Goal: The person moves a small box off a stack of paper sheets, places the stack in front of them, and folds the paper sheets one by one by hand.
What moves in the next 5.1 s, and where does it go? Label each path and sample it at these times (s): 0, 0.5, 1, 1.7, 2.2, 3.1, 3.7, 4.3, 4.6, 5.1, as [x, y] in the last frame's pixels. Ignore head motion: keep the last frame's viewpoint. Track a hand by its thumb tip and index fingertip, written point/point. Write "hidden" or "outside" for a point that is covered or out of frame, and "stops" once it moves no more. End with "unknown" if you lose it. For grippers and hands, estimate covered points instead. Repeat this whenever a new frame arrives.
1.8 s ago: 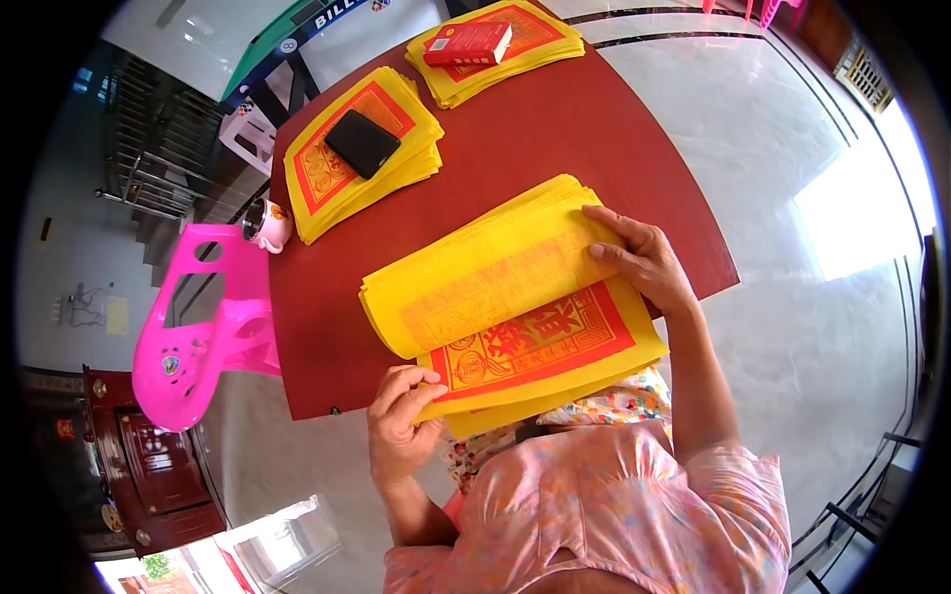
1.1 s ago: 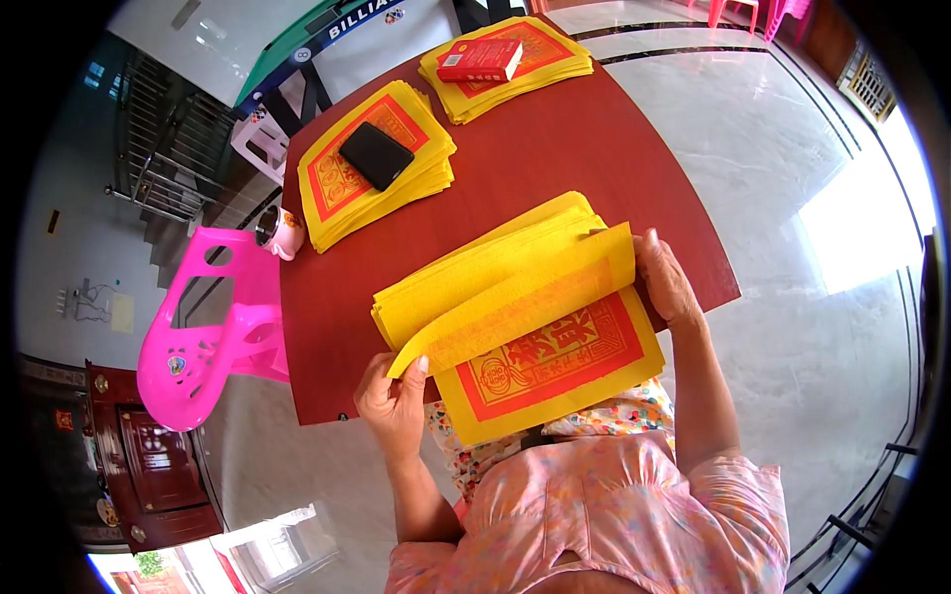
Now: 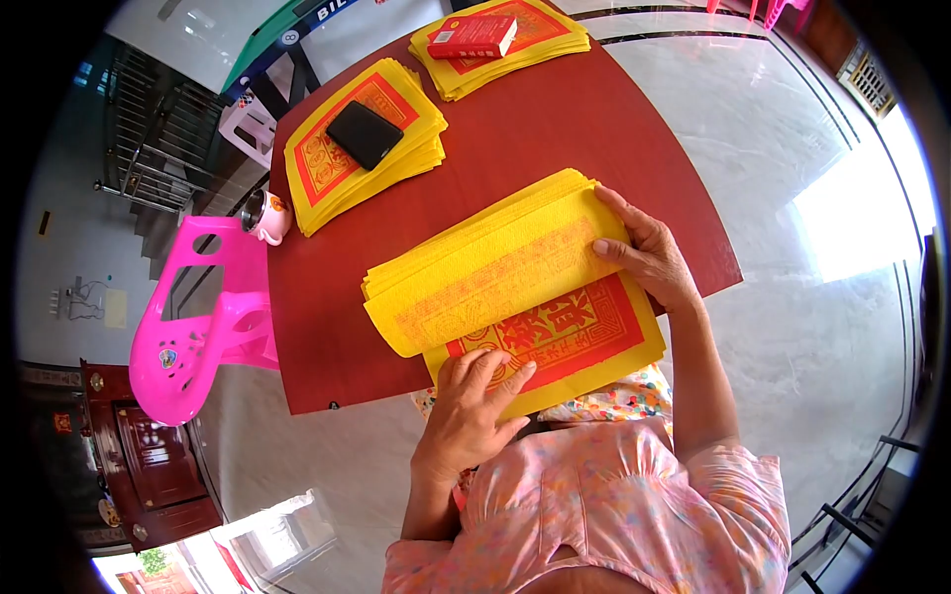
left hand: [523, 423]/[533, 366] [520, 420]/[528, 370] [521, 417]/[527, 370] [459, 404]/[456, 370] [419, 358]/[410, 359] [405, 347]/[381, 343] [419, 333]/[413, 340] [419, 337]/[413, 346] stops
right hand: [595, 240]/[595, 192] [595, 240]/[592, 195] [596, 240]/[592, 198] [594, 241]/[588, 206] [618, 217]/[587, 223] [591, 243]/[594, 190] [590, 270]/[581, 240] [588, 263]/[577, 235] stops

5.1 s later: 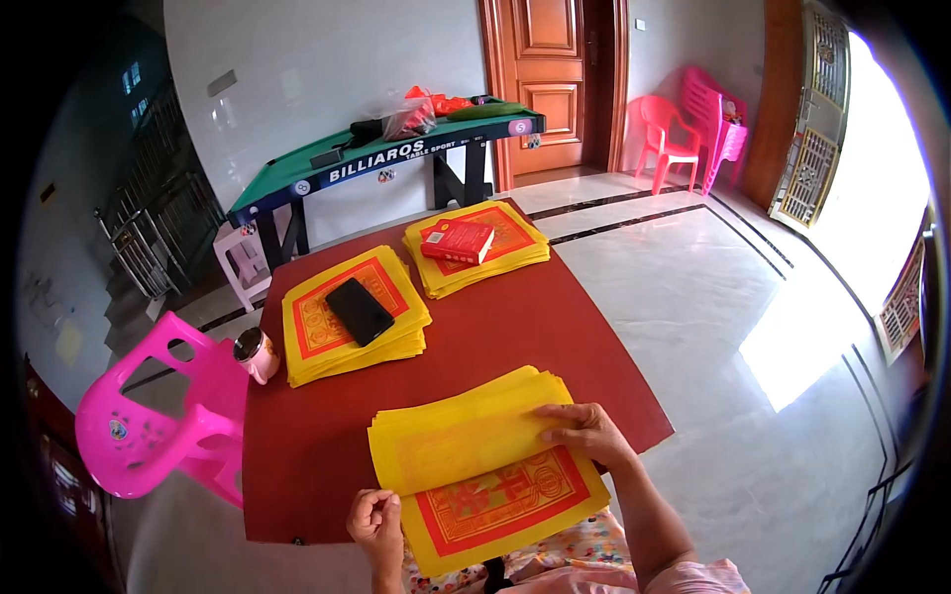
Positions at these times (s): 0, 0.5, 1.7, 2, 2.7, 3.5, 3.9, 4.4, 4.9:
left hand: [393, 498]/[389, 498] [459, 553]/[444, 525] [476, 567]/[469, 525] [482, 569]/[471, 523] [482, 566]/[475, 525] [475, 563]/[469, 523] [487, 564]/[474, 524] [486, 559]/[470, 523] [466, 557]/[458, 526]

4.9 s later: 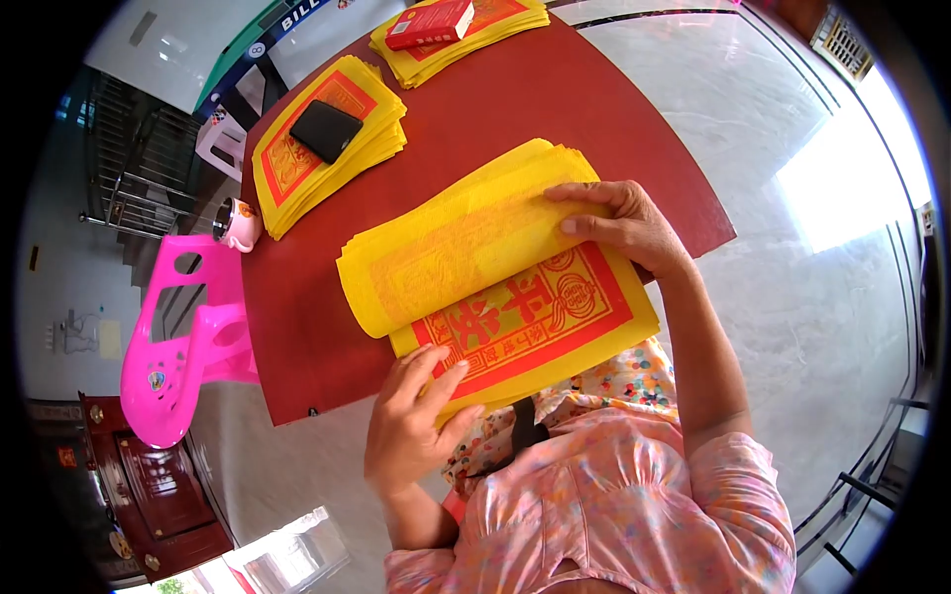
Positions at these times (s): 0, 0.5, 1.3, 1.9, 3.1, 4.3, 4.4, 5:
left hand: [476, 406]/[460, 366] [425, 397]/[418, 376] [367, 348]/[366, 352] [379, 368]/[369, 354] [486, 416]/[489, 357] [490, 411]/[497, 347] [490, 412]/[497, 347] [485, 405]/[486, 356]
right hand: [564, 222]/[545, 198] [569, 193]/[549, 202] [620, 161]/[571, 201] [569, 204]/[554, 211] [572, 194]/[551, 183] stops

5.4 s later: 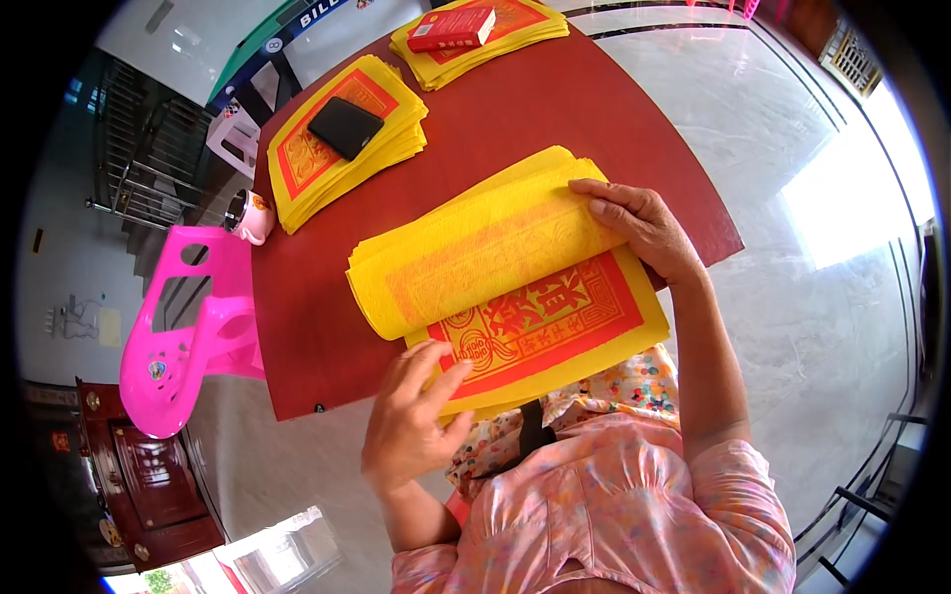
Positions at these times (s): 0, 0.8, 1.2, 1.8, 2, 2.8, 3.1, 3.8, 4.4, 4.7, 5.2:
left hand: [461, 410]/[463, 365] [382, 347]/[383, 358] [378, 344]/[371, 342] [496, 405]/[495, 358] [501, 415]/[504, 355] [496, 410]/[501, 356] [487, 408]/[499, 359] [423, 385]/[416, 363] [400, 349]/[393, 349] [392, 349]/[384, 344] [481, 392]/[474, 353]
right hand: [593, 201]/[570, 189] [636, 165]/[579, 193] [591, 218]/[572, 214] [600, 187]/[592, 147] [598, 194]/[579, 167] [596, 197]/[573, 189] [596, 197]/[573, 189] [595, 197]/[573, 189] [626, 176]/[576, 190] [586, 226]/[574, 211] [590, 205]/[572, 193]

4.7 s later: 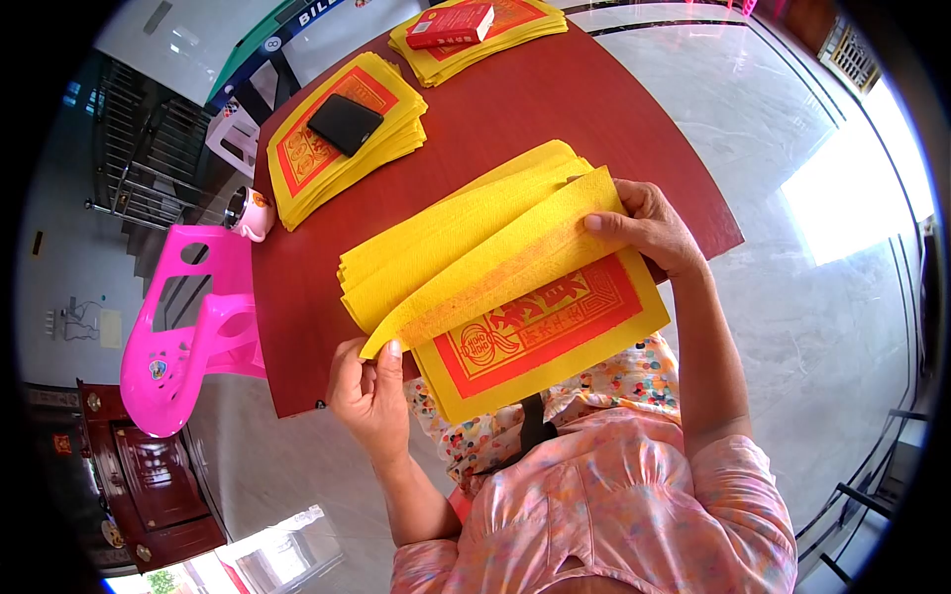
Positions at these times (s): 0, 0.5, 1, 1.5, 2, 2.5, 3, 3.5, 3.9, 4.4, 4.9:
left hand: [393, 343]/[385, 339] [482, 386]/[475, 346] [504, 412]/[509, 342] [498, 406]/[504, 346] [493, 396]/[490, 362] [482, 394]/[473, 384] [425, 375]/[415, 359] [408, 345]/[399, 342] [401, 341]/[398, 338] [425, 372]/[416, 361] [506, 413]/[509, 345]
right hand: [586, 219]/[574, 205] [589, 198]/[572, 187] [591, 194]/[581, 160] [591, 195]/[580, 163] [591, 193]/[579, 165] [590, 195]/[579, 164] [592, 194]/[578, 164] [637, 161]/[580, 169] [606, 199]/[577, 179] [590, 202]/[577, 165] [589, 200]/[569, 180]

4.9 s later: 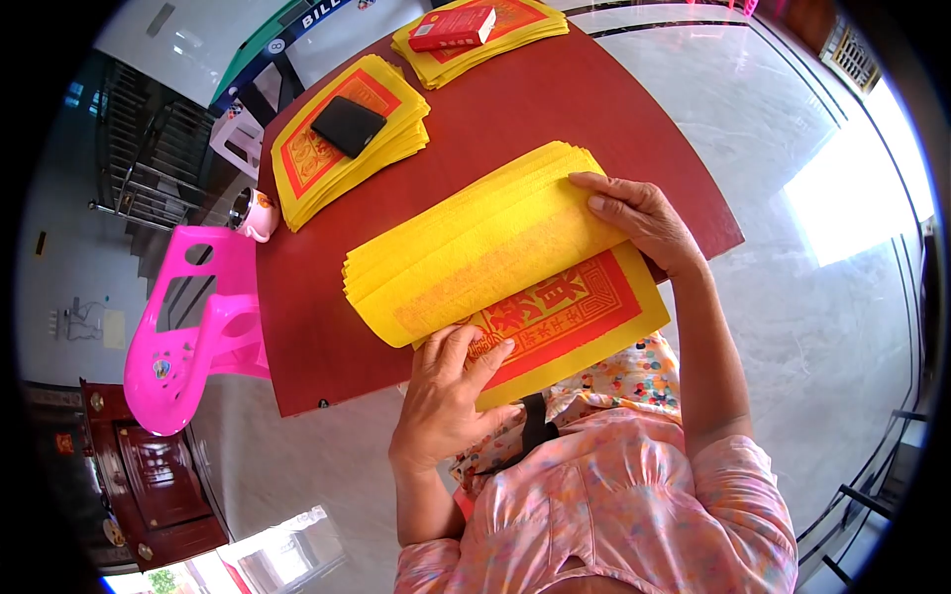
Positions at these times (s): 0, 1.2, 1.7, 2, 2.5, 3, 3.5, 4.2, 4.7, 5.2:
left hand: [507, 412]/[509, 345] [499, 401]/[498, 350] [483, 397]/[496, 351] [460, 398]/[467, 353] [429, 370]/[419, 358] [413, 350]/[403, 348] [408, 345]/[402, 348] [474, 383]/[469, 361] [514, 412]/[507, 352] [505, 408]/[508, 350]
right hand: [589, 201]/[569, 181] [590, 197]/[569, 183] [591, 197]/[570, 183] [591, 198]/[570, 185] [590, 196]/[570, 185] [637, 160]/[581, 183] [609, 196]/[574, 197] [593, 195]/[579, 201] stops

